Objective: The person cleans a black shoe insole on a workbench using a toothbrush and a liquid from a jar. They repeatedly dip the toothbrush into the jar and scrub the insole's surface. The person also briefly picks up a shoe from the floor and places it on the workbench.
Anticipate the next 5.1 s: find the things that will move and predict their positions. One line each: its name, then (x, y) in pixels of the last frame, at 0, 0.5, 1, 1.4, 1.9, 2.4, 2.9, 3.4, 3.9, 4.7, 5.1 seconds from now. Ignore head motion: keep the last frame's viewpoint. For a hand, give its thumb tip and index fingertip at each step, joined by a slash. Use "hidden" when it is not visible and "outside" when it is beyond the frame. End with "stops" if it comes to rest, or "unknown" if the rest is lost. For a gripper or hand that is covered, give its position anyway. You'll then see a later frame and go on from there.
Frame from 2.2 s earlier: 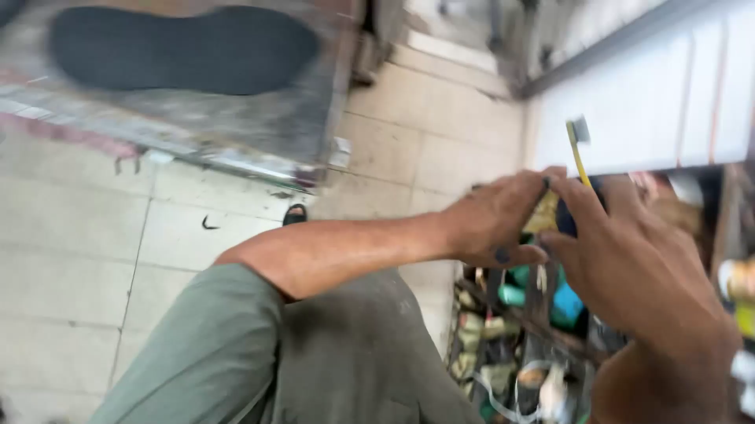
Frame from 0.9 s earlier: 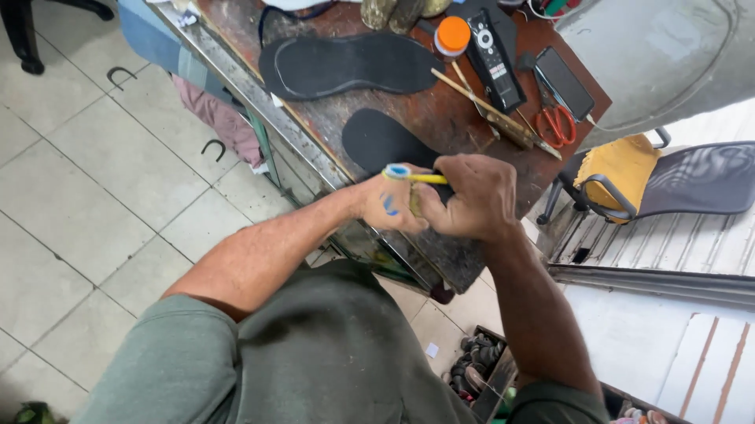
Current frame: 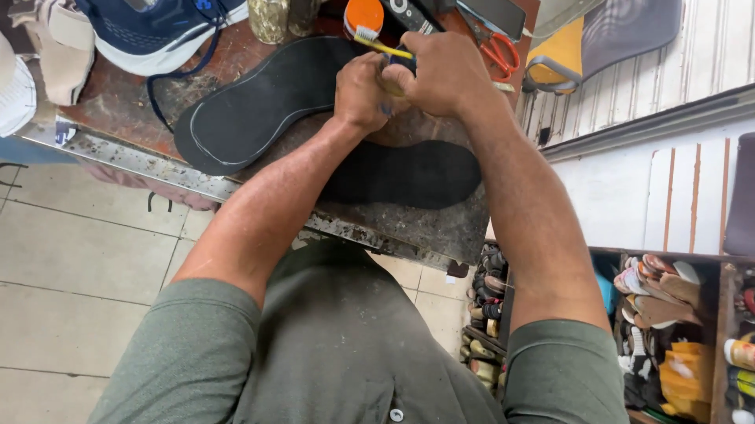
yellow and blue toothbrush: (403, 54) (397, 54) (396, 49) (457, 55) (470, 82) (427, 57) (403, 59) (397, 55) (466, 81) (499, 212) (499, 218)
jar of yellowish liquid: (388, 85) (385, 78) (383, 77) (390, 71) (387, 67) (384, 80) stops
blue jar lid: (403, 66) (400, 63) (399, 60) (439, 75) (429, 128) stops
left hand: (397, 96)/(386, 79) (404, 85)/(380, 86) (405, 86)/(372, 85) (406, 89)/(387, 64) (403, 99)/(388, 46) (385, 167)/(379, 121) (388, 213)/(386, 165) (387, 215)/(380, 170) (384, 216)/(384, 170) (398, 232)/(391, 189) (389, 228)/(381, 192)
right hand: (385, 72)/(415, 68) (394, 79)/(390, 39) (397, 81)/(386, 43) (428, 93)/(440, 64) (478, 112)/(473, 83) (457, 66)/(467, 78) (420, 72)/(411, 55) (424, 49)/(411, 43) (489, 93)/(493, 89) (502, 219)/(499, 211) (501, 225)/(499, 219)

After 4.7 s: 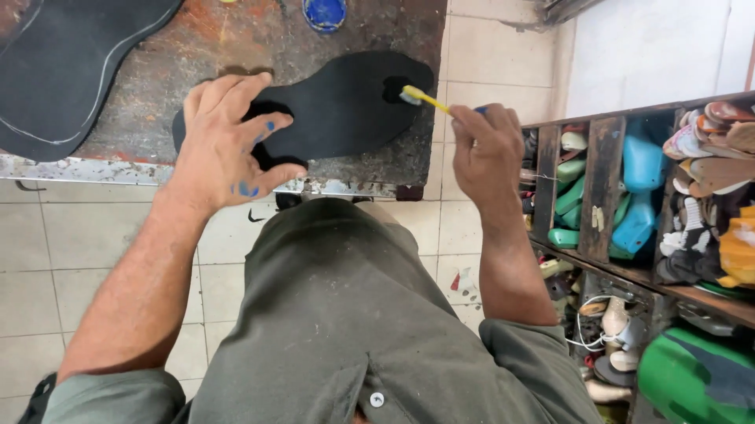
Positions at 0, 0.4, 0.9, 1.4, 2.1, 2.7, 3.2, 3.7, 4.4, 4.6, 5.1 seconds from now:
yellow and blue toothbrush: (451, 112) (459, 119) (458, 95) (390, 89) (421, 151) (431, 142) (446, 128) (419, 157) (383, 111) outside outside
left hand: (304, 176)/(286, 121) (298, 171)/(278, 127) (301, 170)/(279, 128) (268, 180)/(249, 131) (274, 169)/(255, 118) (276, 171)/(254, 123) (276, 170)/(253, 125) (276, 172)/(252, 130) (286, 171)/(257, 121) (285, 166)/(246, 100) (232, 166)/(195, 106)
right hand: (456, 120)/(451, 111) (462, 128)/(460, 119) (458, 107)/(458, 93) (391, 99)/(395, 92) (425, 162)/(426, 157) (437, 155)/(436, 156) (454, 139)/(449, 132) (425, 162)/(432, 171) (399, 134)/(378, 104) outside outside

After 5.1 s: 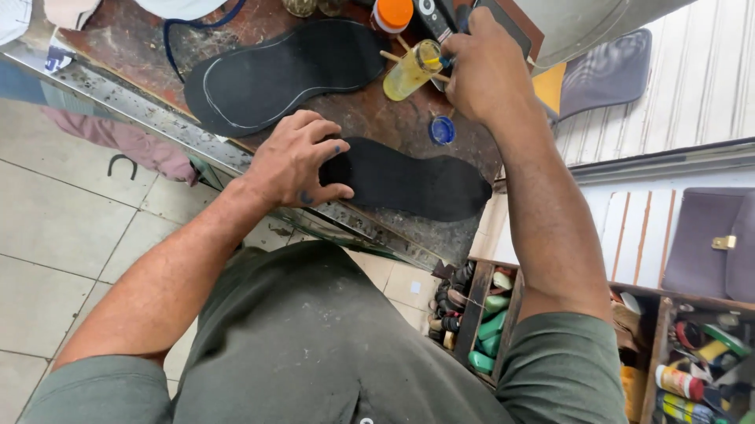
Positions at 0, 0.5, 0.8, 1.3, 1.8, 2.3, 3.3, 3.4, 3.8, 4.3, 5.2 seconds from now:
yellow and blue toothbrush: (446, 61) (439, 45) (469, 66) (430, 216) (415, 205) (443, 207) (414, 237) (457, 232) (465, 220) (432, 245) (400, 201)
left hand: (351, 197)/(346, 145) (340, 186)/(340, 143) (332, 183)/(335, 148) (337, 192)/(344, 153) (334, 192)/(339, 160) (330, 187)/(337, 161) (337, 185)/(335, 160) stops
right hand: (454, 76)/(447, 47) (466, 49)/(449, 38) (492, 76)/(489, 73) (442, 230)/(443, 213) (418, 211)/(412, 212) (444, 212)/(440, 217) (421, 242)/(415, 250) (460, 240)/(455, 244) (464, 228)/(462, 227) (435, 245)/(423, 261) (408, 217)/(392, 228)

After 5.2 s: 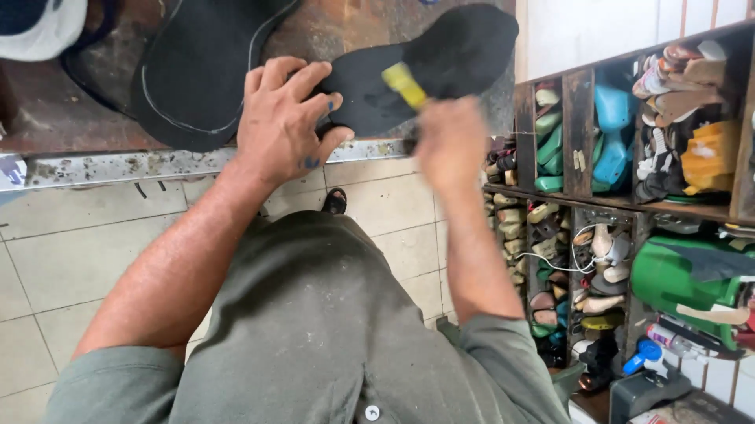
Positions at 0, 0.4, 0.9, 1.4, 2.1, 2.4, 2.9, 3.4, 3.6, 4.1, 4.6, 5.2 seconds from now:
yellow and blue toothbrush: (420, 101) (387, 105) (449, 20) outside outside (436, 61) (425, 87) (423, 73) (397, 126) (402, 86) (381, 121) (436, 122)
left hand: (353, 133)/(334, 102) (343, 134)/(329, 101) (343, 130)/(325, 101) (345, 133)/(325, 96) (343, 136)/(322, 93) (335, 131)/(322, 91) (336, 133)/(315, 87) (331, 130)/(314, 83) (330, 130)/(312, 84) (286, 116)/(304, 85) (293, 112)/(310, 87) (320, 122)/(318, 87)
right hand: (437, 114)/(425, 135) (393, 116)/(392, 118) (457, 40)/(445, 13) outside outside (447, 72)/(459, 71) (430, 91)/(431, 77) (431, 84)/(426, 74) (405, 135)/(401, 124) (411, 91)/(405, 85) (390, 122)/(397, 137) (450, 128)/(441, 132)

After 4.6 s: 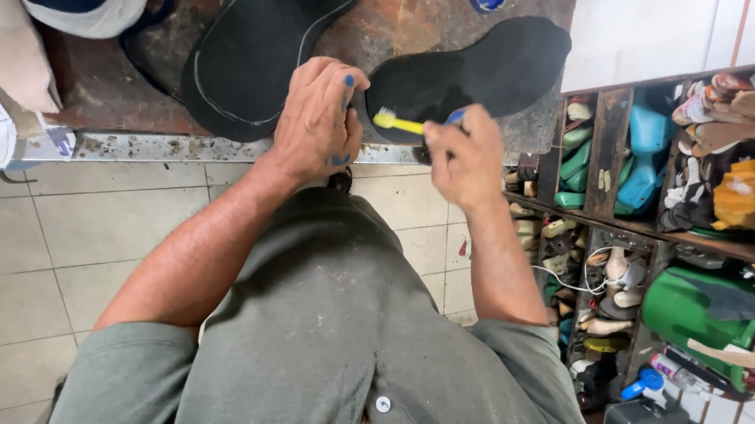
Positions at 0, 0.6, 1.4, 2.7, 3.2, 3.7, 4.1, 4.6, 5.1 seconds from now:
yellow and blue toothbrush: (423, 128) (478, 134) (429, 160) (519, 133) (462, 153) (480, 116) (447, 133) outside outside
left hand: (339, 112)/(362, 89) (363, 123)/(367, 89) (362, 124)/(367, 91) (377, 126)/(370, 89) (375, 127)/(370, 90) (381, 123)/(372, 86) (376, 123)/(371, 87) (363, 113)/(371, 87) (364, 114)/(368, 88)
right hand: (432, 130)/(437, 146) (491, 141)/(482, 144) (439, 166)/(431, 162) (522, 139)/(521, 138) (475, 159)/(466, 169) (493, 123)/(494, 151) (463, 139)/(459, 147) (586, 32)/outside outside

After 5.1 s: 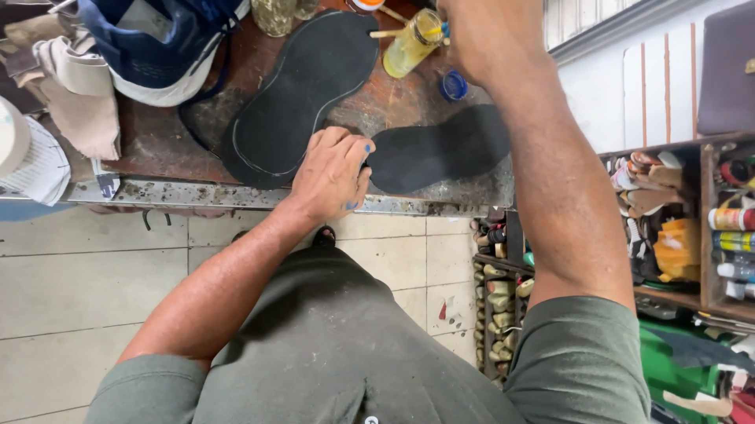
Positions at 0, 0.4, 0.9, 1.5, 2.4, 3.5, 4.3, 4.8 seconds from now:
yellow and blue toothbrush: (442, 29) (436, 27) (503, 133) (487, 176) (462, 154) (457, 200) (405, 196) (424, 175)
left hand: (365, 172)/(369, 152) (365, 172)/(369, 152) (364, 174)/(370, 153) (381, 187)/(378, 151) (383, 191)/(373, 151) (379, 189)/(376, 154) (375, 192)/(373, 153) (340, 172)/(363, 143)
right hand: (451, 57)/(460, 31) (453, 29)/(439, 14) (513, 147)/(521, 148) (489, 185)/(483, 176) (462, 158)/(454, 168) (452, 203)/(454, 214) (422, 192)/(422, 204) (431, 173)/(431, 185)

